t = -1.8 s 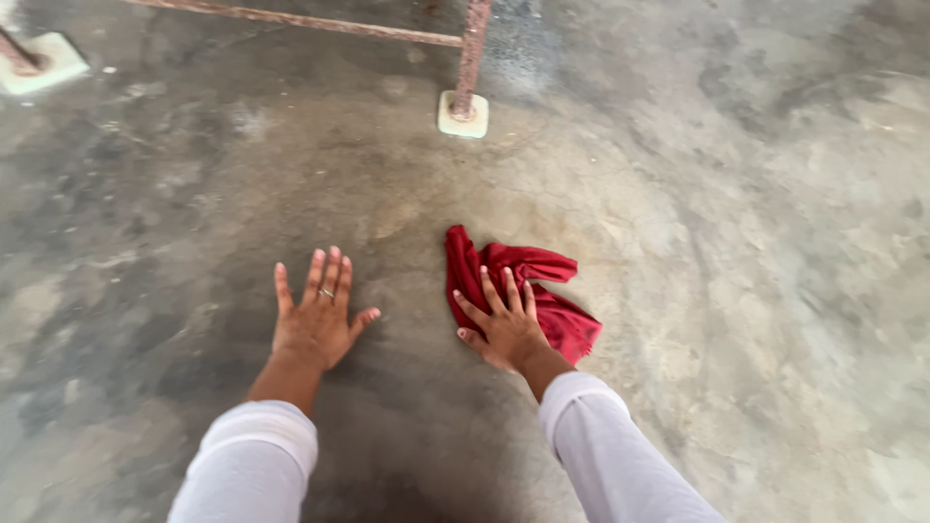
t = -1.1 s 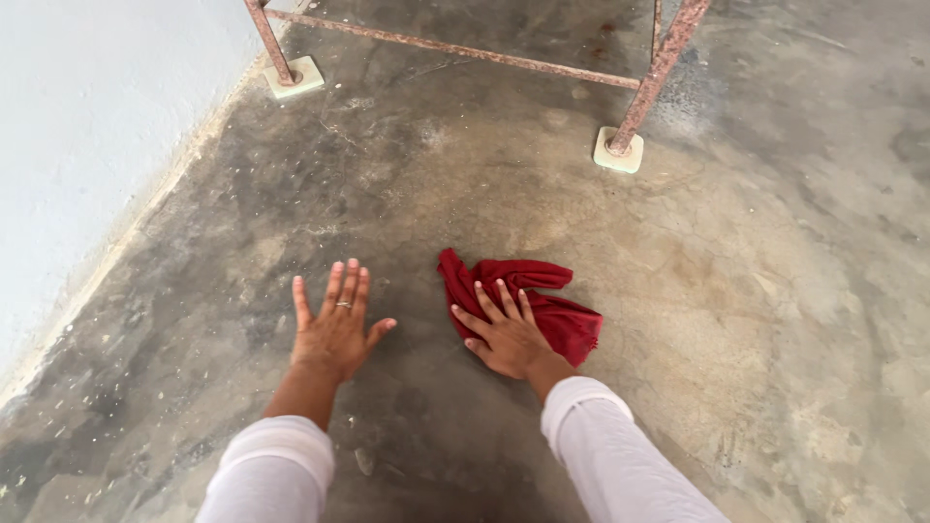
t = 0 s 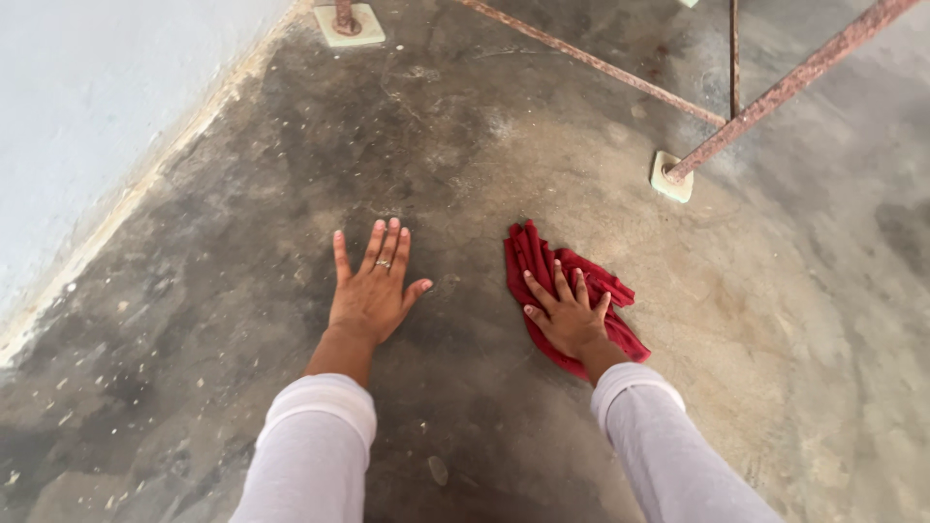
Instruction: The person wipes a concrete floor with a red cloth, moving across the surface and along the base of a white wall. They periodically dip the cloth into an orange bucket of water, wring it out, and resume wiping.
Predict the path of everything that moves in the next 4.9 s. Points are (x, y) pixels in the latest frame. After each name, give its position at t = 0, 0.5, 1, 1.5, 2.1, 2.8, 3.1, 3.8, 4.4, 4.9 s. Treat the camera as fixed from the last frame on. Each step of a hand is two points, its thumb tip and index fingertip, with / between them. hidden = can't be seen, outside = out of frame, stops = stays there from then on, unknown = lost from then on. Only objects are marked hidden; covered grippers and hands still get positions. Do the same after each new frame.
red cloth: (568, 301) (545, 300) (558, 288) (492, 209) (403, 181) (566, 142) (632, 186) (579, 142) (422, 69) (343, 64)
left hand: (427, 280)/(404, 231) (434, 256)/(397, 209) (388, 259)/(360, 214) (324, 230)/(294, 186) (346, 201)/(320, 160) (427, 175)/(405, 134) (420, 174)/(398, 132) (345, 156)/(311, 122) stops
right hand: (525, 308)/(527, 274) (526, 302)/(527, 254) (520, 297)/(517, 263) (442, 206)/(449, 181) (379, 215)/(353, 195) (542, 141)/(548, 120) (618, 173)/(632, 160) (556, 118)/(575, 114) (382, 77)/(385, 55) (317, 95)/(298, 75)

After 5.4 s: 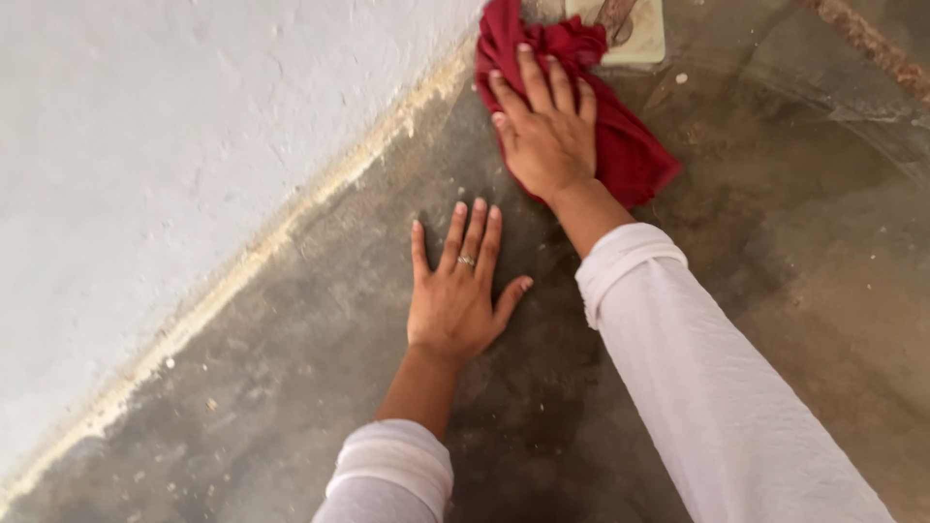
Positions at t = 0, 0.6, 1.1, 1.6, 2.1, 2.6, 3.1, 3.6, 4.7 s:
red cloth: (567, 105) (536, 151) (554, 175) (404, 241) (371, 337) (329, 334) (168, 471) outside outside
left hand: (528, 279)/(492, 210) (514, 282)/(463, 220) (340, 378)/(282, 327) (333, 374)/(275, 327) (270, 404)/(237, 359) (189, 501)/(151, 453) outside outside outside
right hand: (498, 116)/(496, 75) (492, 164)/(481, 126) (490, 168)/(508, 125) (324, 286)/(313, 243) (354, 398)/(319, 367) (260, 359)/(252, 312) (98, 506)/(79, 460) outside outside

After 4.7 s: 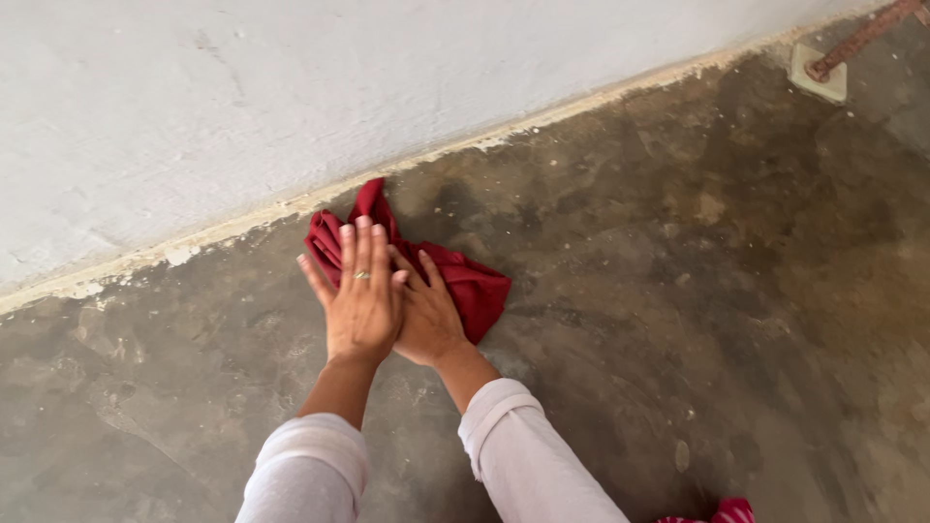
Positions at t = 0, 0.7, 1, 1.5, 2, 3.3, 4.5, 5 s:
red cloth: (404, 269) (675, 255) (803, 321) (835, 416) (798, 424) outside outside outside
left hand: (402, 269)/(376, 225) (514, 263)/(507, 217) (632, 276)/(633, 231) (771, 338)/(774, 291) (806, 398)/(820, 353) outside outside outside
right hand: (365, 319)/(362, 270) (643, 251)/(649, 225) (766, 302)/(781, 283) (786, 395)/(816, 374) (746, 407)/(772, 379) outside outside outside

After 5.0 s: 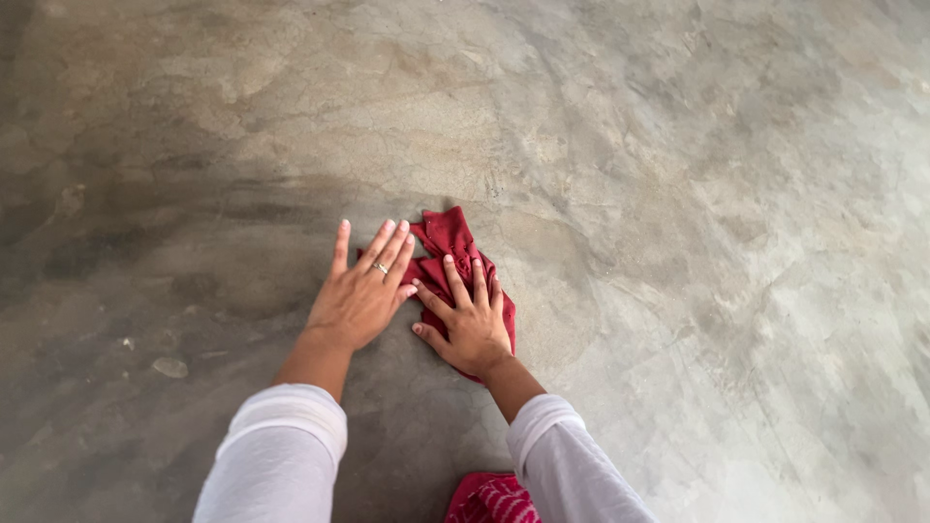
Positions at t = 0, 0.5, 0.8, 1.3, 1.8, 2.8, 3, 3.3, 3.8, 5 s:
red cloth: (458, 288) (509, 296) (646, 312) (569, 224) (368, 240) (430, 286) (437, 281) (432, 284) (409, 305) outside
left hand: (415, 289)/(411, 237) (443, 309)/(442, 259) (462, 305)/(464, 257) (425, 269)/(420, 222) (343, 275)/(316, 229) (371, 376)/(336, 322) (297, 464)/(246, 411) outside outside outside
right hand: (415, 330)/(418, 286) (498, 321)/(493, 286) (628, 311)/(641, 286) (536, 224)/(555, 192) (358, 284)/(338, 252) (413, 309)/(404, 272) (415, 307)/(405, 271) (412, 306)/(404, 271) (374, 320)/(380, 280) outside

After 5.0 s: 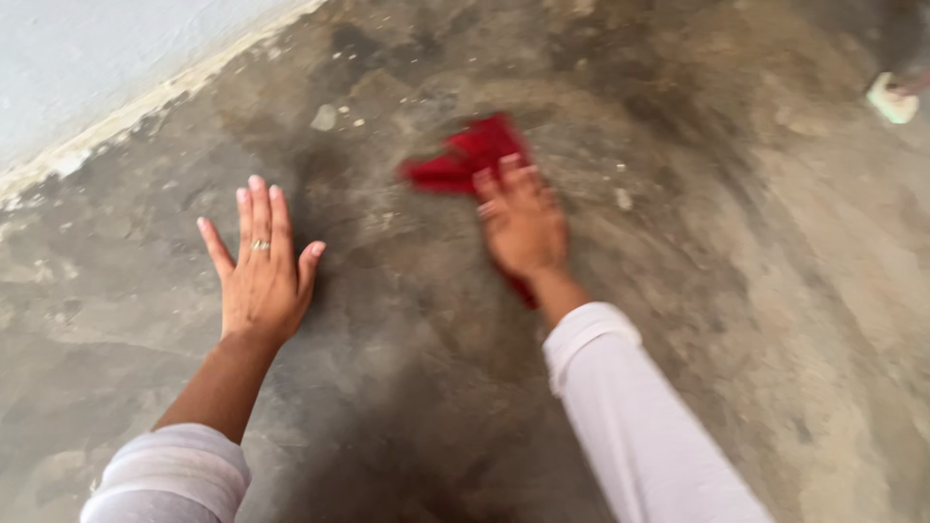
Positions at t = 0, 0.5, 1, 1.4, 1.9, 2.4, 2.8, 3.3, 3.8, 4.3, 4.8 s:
red cloth: (487, 189) (628, 192) (392, 132) (229, 174) (208, 273) (363, 269) (237, 307) (177, 332) (34, 381) outside outside
left hand: (321, 246)/(275, 192) (191, 281)/(143, 229) (186, 278)/(137, 225) (166, 291)/(131, 240) (83, 363)/(60, 303) (15, 383)/outside (16, 381)/outside outside outside outside outside
right hand: (488, 207)/(485, 170) (616, 182)/(644, 169) (361, 143)/(364, 104) (214, 220)/(191, 178) (222, 322)/(186, 286) (336, 272)/(347, 232) (209, 335)/(208, 286) (159, 370)/(142, 324) (31, 438)/outside outside outside

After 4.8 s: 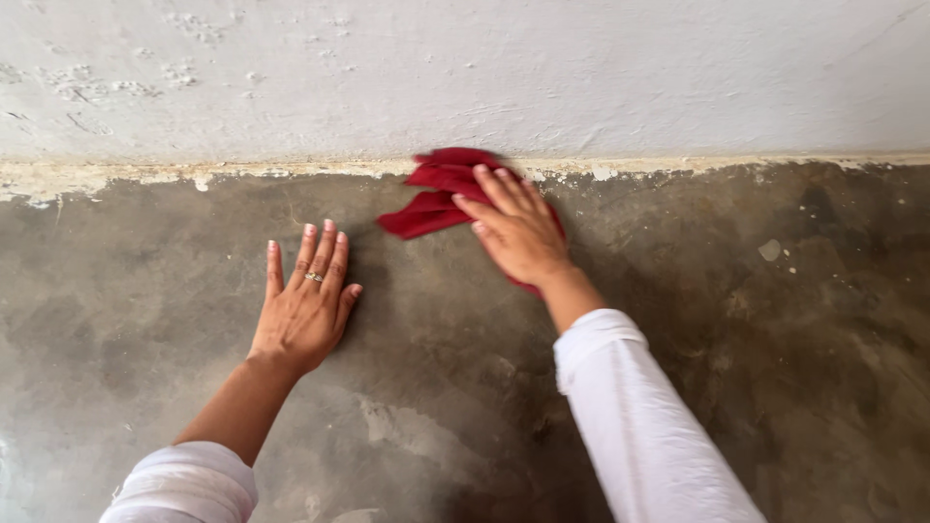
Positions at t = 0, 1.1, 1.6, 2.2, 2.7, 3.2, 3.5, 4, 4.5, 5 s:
red cloth: (477, 208) (637, 244) (451, 223) (341, 252) (337, 332) (361, 316) (430, 268) (541, 216) (522, 214) (420, 245)
left hand: (355, 287)/(342, 235) (391, 302)/(373, 246) (329, 275)/(302, 222) (291, 306)/(229, 247) (274, 373)/(216, 311) (256, 401)/(197, 330) (289, 373)/(252, 286) (332, 294)/(301, 228) (351, 259)/(349, 202) (346, 267)/(350, 208)
right hand: (472, 222)/(456, 196) (609, 243)/(631, 216) (406, 225)/(420, 188) (312, 289)/(293, 249) (312, 384)/(286, 347) (349, 350)/(340, 309) (416, 286)/(412, 249) (524, 211)/(536, 179) (495, 216)/(504, 180) (375, 275)/(371, 237)

